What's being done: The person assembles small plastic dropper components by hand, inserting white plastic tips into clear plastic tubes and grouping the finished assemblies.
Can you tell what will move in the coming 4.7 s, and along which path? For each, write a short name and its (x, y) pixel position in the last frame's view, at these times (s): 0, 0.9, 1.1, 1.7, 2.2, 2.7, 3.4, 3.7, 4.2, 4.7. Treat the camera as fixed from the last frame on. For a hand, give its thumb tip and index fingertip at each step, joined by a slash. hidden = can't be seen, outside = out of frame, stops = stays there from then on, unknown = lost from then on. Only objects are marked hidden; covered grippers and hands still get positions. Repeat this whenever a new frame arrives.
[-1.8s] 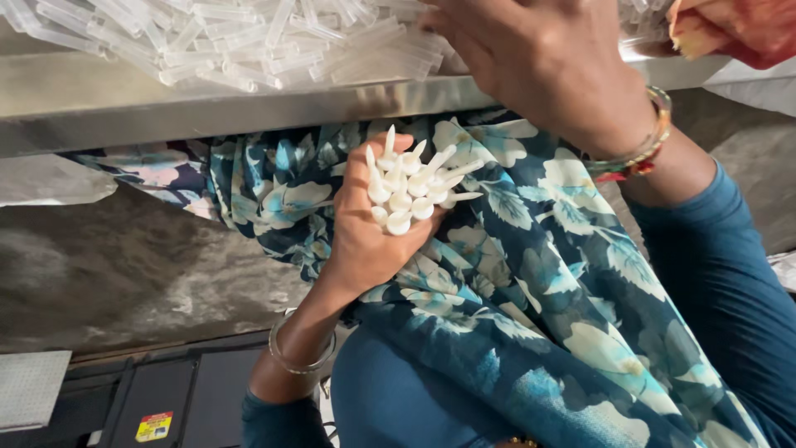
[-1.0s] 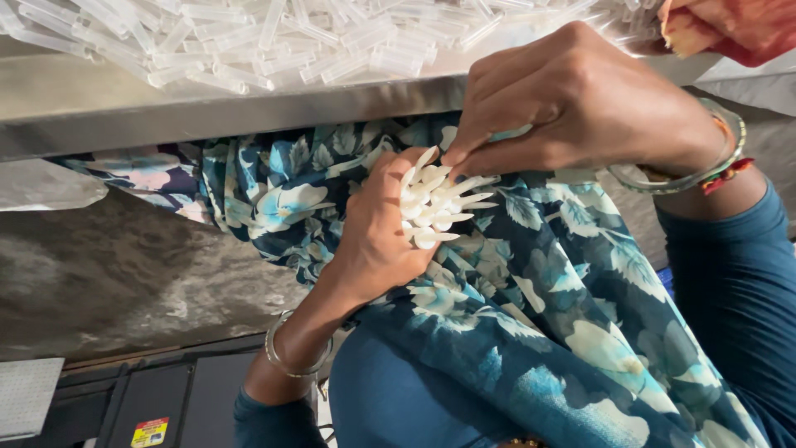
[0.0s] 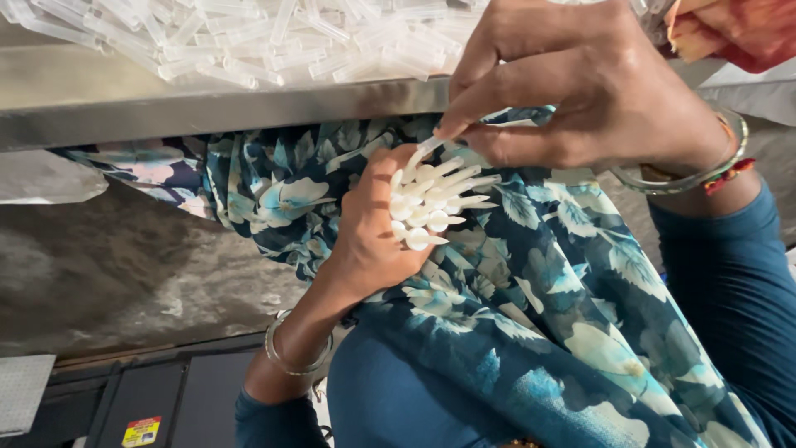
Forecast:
bunch of white dropper tips: (429, 199) (429, 195) (435, 198) (423, 191) (424, 189) (431, 204) (418, 183) (422, 188) (439, 203) (414, 180)
clear plastic tube: (427, 147) (424, 144) (421, 143) (412, 140) hidden hidden (406, 131) (415, 135) (450, 159) (401, 129)
left hand: (446, 215)/(420, 147) (447, 215)/(412, 116) (452, 219)/(414, 118) (446, 213)/(386, 116) (448, 209)/(383, 107) (452, 214)/(391, 104) (445, 206)/(371, 105) (445, 209)/(373, 99) (445, 231)/(406, 119) (440, 209)/(377, 109)
right hand: (480, 134)/(467, 124) (509, 28)/(521, 27) (469, 152)/(458, 126) (413, 122)/(405, 92) (452, 96)/(441, 83) (448, 217)/(435, 185) (452, 69)/(426, 64) (459, 170)/(444, 152) (463, 183)/(454, 105) (443, 22)/(421, 6)

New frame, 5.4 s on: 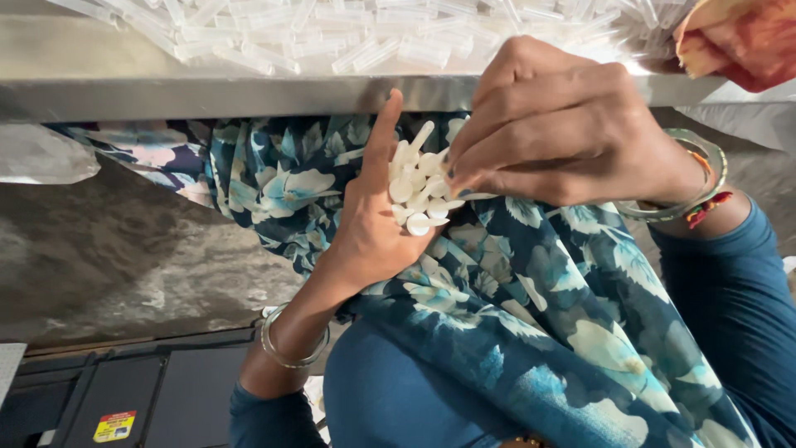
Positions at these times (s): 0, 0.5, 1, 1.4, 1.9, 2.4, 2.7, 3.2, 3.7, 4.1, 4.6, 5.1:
bunch of white dropper tips: (424, 187) (427, 194) (414, 175) (414, 176) (410, 174) (405, 173) (404, 174) (411, 172) (396, 170) (386, 173) (379, 176) (377, 176)
clear plastic tube: (423, 133) (430, 144) (401, 123) (405, 123) (396, 123) (391, 121) (391, 123) (397, 120) (372, 116) (358, 123) (347, 125) (345, 124)
left hand: (447, 207)/(388, 95) (452, 210)/(397, 103) (448, 200)/(373, 90) (442, 203)/(375, 90) (444, 202)/(378, 98) (443, 200)/(371, 98) (435, 201)/(371, 94) (444, 198)/(381, 100) (443, 190)/(366, 100) (429, 199)/(353, 108) (424, 200)/(345, 110) (422, 197)/(341, 114)
right hand: (480, 187)/(467, 172) (471, 206)/(438, 179) (466, 19)/(464, 3) (481, 198)/(464, 178) (453, 153)/(445, 101) unknown

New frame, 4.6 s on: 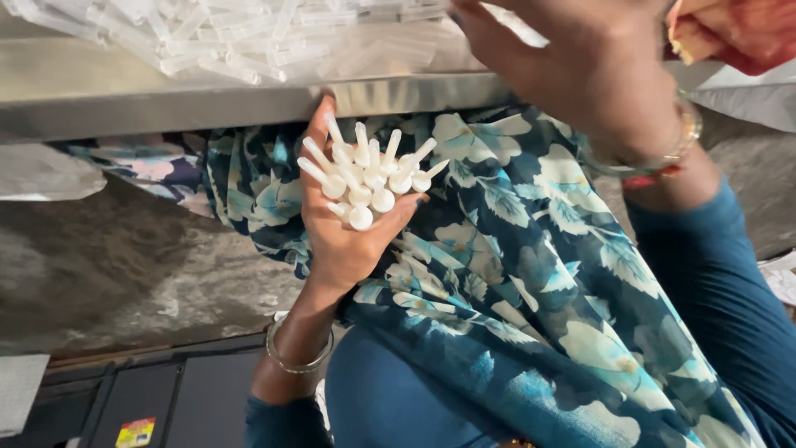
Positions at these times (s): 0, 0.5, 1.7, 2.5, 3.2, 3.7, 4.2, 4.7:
bunch of white dropper tips: (367, 175) (365, 176) (383, 174) (407, 181) (401, 169) (399, 172) (436, 179) (434, 181)
clear plastic tube: (333, 127) (331, 126) (359, 122) (402, 132) (386, 116) (401, 120) hidden hidden
left hand: (413, 198)/(330, 112) (411, 195)/(326, 116) (419, 197)/(354, 107) (458, 209)/(380, 108) (423, 192)/(358, 101) (447, 207)/(342, 93) (443, 212)/(382, 93) (461, 210)/(397, 96)
right hand: (499, 34)/(475, 8) (474, 156)/(488, 128) (517, 14)/outside (432, 245)/(424, 217) (446, 32)/(437, 31) (434, 223)/(410, 188) (454, 246)/(419, 131) (446, 243)/(384, 124)

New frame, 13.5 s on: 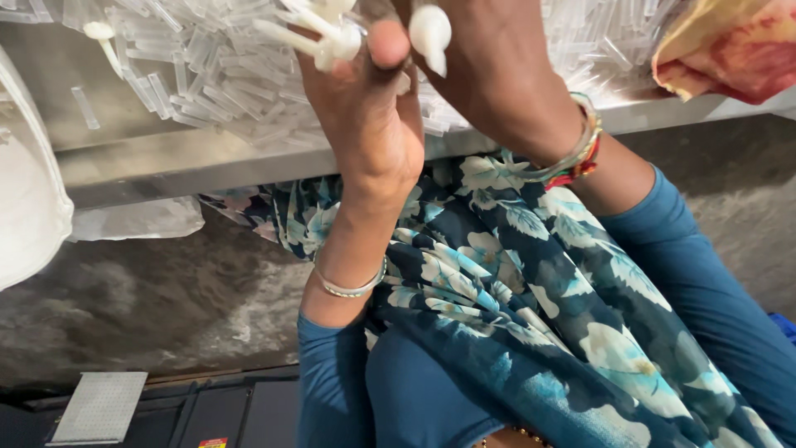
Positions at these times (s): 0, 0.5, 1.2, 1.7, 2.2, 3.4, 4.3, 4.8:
bunch of white dropper tips: (342, 35) (341, 12) (311, 14) (316, 28) (326, 35) (377, 153) (355, 157) (362, 169)
left hand: (400, 52)/(337, 6) (420, 6)/outside outside (361, 9)/(356, 12) (382, 21)/(372, 6) (430, 206)/(387, 113) (400, 194)/(359, 124) (407, 206)/(352, 132)
right hand: (418, 34)/(424, 2) (418, 29)/(426, 21) (425, 47)/(405, 9) (412, 68)/outside (410, 88)/outside (428, 184)/(432, 162) (438, 192)/(421, 190) (448, 211)/(433, 206)

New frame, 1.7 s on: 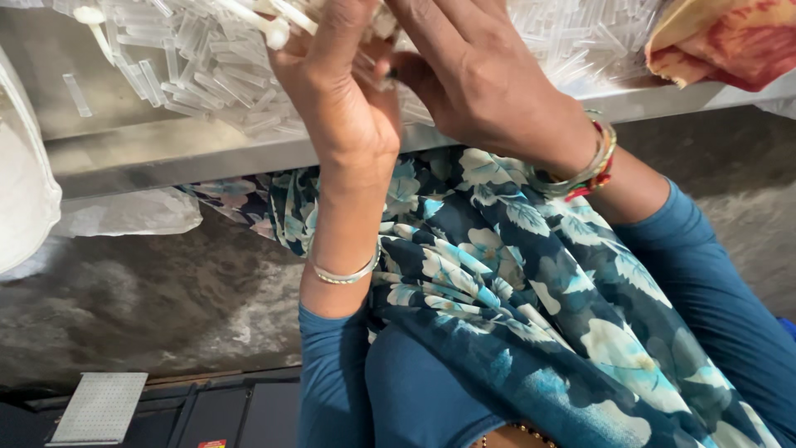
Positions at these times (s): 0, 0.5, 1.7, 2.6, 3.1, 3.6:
bunch of white dropper tips: (311, 20) (321, 28) (374, 148) (352, 153) (358, 165) (371, 199)
left hand: (356, 0)/(351, 4) (378, 14)/outside (427, 201)/(383, 108) (397, 190)/(355, 121) (404, 202)/(348, 128) (413, 217)/(355, 164)
right hand: (408, 62)/outside (406, 82)/outside (425, 179)/(429, 156) (435, 187)/(418, 185) (446, 207)/(430, 201) (461, 61)/(463, 53)

